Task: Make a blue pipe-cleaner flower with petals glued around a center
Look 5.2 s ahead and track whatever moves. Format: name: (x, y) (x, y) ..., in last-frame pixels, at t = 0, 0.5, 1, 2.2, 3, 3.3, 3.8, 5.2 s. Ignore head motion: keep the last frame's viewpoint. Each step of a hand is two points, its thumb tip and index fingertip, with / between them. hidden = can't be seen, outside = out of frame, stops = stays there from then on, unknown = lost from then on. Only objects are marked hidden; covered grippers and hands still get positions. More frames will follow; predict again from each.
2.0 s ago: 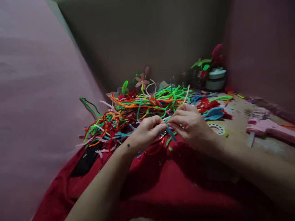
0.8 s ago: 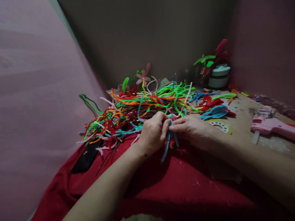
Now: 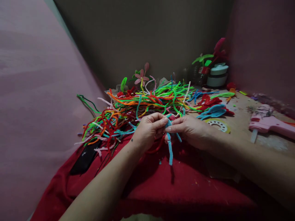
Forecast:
light blue pipe-cleaner petal: (168, 125) (167, 126) (164, 124) (169, 121) (181, 108) (180, 109) (180, 109) (179, 112)
left hand: (169, 119)/(167, 123) (166, 121)/(167, 125) (164, 117)/(162, 121) (170, 116)/(168, 123) (177, 126)/(174, 126) (177, 123)/(176, 128) (173, 119)/(173, 121) (170, 119)/(170, 125)
right hand: (165, 131)/(168, 135) (165, 135)/(167, 137) (163, 129)/(170, 141) (164, 125)/(165, 128) (178, 109)/(177, 109) (176, 110)/(176, 109) (173, 110)/(176, 113) (171, 113)/(174, 118)

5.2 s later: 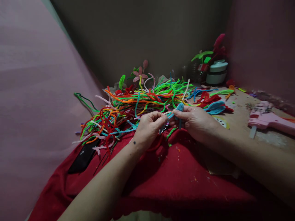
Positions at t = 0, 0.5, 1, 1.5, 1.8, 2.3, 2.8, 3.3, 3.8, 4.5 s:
light blue pipe-cleaner petal: (178, 109) (178, 109) (179, 109) (180, 110) (179, 110) (176, 112) (171, 115) (170, 116) (171, 117) (172, 114)
left hand: (169, 117)/(169, 122) (167, 119)/(168, 122) (167, 117)/(167, 119) (171, 121)/(173, 120) (174, 126)/(178, 127) (171, 123)/(177, 123) (169, 123)/(169, 122) (168, 125)/(165, 126) (170, 128)/(168, 129) (170, 127)/(173, 127)
right hand: (170, 111)/(173, 115) (171, 111)/(174, 115) (173, 111)/(174, 113) (174, 112)/(175, 114) (173, 113)/(175, 113) (174, 113)/(173, 114) (169, 120)/(170, 120) (168, 122)/(171, 124) (170, 125)/(170, 126) (170, 120)/(173, 123)

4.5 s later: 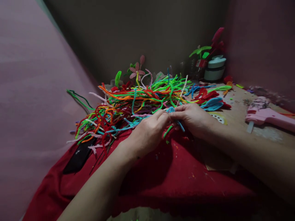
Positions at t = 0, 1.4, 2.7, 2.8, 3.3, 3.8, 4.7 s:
left hand: (168, 124)/(171, 124) (168, 122)/(168, 118) (172, 118)/(169, 119) (171, 118)/(169, 120) (165, 116)/(165, 119) (163, 115)/(163, 116) (167, 115)/(168, 115)
right hand: (168, 117)/(171, 120) (168, 111)/(169, 112) (169, 118)/(168, 116) (170, 119)/(168, 114) (168, 121)/(168, 119) (168, 109)/(171, 111) (166, 113)/(170, 116)

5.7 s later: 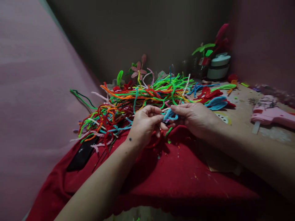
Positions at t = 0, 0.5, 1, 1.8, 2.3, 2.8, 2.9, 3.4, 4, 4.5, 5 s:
light blue pipe-cleaner petal: (170, 115) (169, 114) (170, 110) (167, 113) (166, 120) (167, 119) (168, 120) (165, 118) (166, 118) (164, 117) (168, 107)
left hand: (166, 117)/(161, 113) (167, 113)/(165, 112) (169, 116)/(167, 117) (169, 115)/(166, 116) (166, 114)/(165, 115) (164, 114)/(165, 115) (165, 115)/(165, 116) (164, 112)/(163, 115) (168, 113)/(166, 118) (167, 114)/(165, 120) (164, 119)/(165, 122)
right hand: (170, 107)/(170, 113) (169, 106)/(173, 114) (167, 115)/(170, 117) (164, 119)/(166, 123) (166, 120)/(169, 129) (172, 120)/(169, 127) (172, 120)/(169, 126) (165, 124)/(167, 130) (165, 124)/(168, 130) (164, 125)/(170, 132) (166, 112)/(175, 120)

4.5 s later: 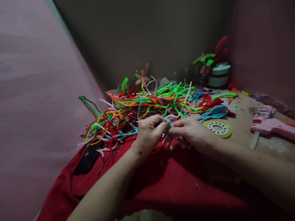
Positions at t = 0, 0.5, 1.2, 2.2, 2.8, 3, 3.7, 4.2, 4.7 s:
light blue pipe-cleaner petal: (167, 125) (172, 115) (174, 105) (169, 113) (167, 118) (166, 118) (167, 119) (165, 126) (166, 125)
left hand: (170, 122)/(168, 127) (167, 126)/(168, 130) (174, 120)/(174, 120) (170, 115)/(170, 117) (170, 118)/(169, 121) (172, 121)/(171, 121) (171, 120)/(167, 127) (170, 119)/(169, 124) (170, 119)/(169, 124)
right hand: (168, 132)/(173, 140) (170, 121)/(178, 128) (169, 112)/(172, 114) (169, 119)/(170, 122) (168, 123)/(173, 130) (168, 125)/(173, 132) (170, 127)/(171, 133) (165, 130)/(171, 135) (165, 130)/(168, 134)

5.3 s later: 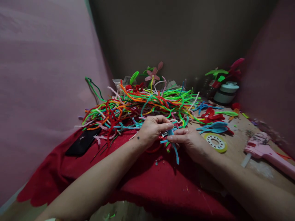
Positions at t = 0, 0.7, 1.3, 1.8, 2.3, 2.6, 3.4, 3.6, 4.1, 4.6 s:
light blue pipe-cleaner petal: (171, 132) (171, 131) (173, 129) (173, 129) (173, 129) (177, 123) (181, 122) (180, 126) (180, 125) (184, 122)
left hand: (175, 126)/(171, 128) (176, 129)/(174, 131) (176, 123)/(175, 128) (175, 128)/(175, 129) (175, 127)/(175, 127) (176, 127)/(171, 131) (183, 131)/(182, 131) (182, 131)/(181, 133) (180, 130)/(176, 134) (179, 132)/(177, 134)
right hand: (167, 138)/(174, 145) (167, 137)/(175, 145) (169, 135)/(176, 142) (170, 134)/(176, 141) (171, 134)/(176, 140) (173, 127)/(175, 131) (177, 124)/(176, 124) (178, 121)/(175, 121) (180, 119)/(177, 123) (176, 124)/(178, 128)

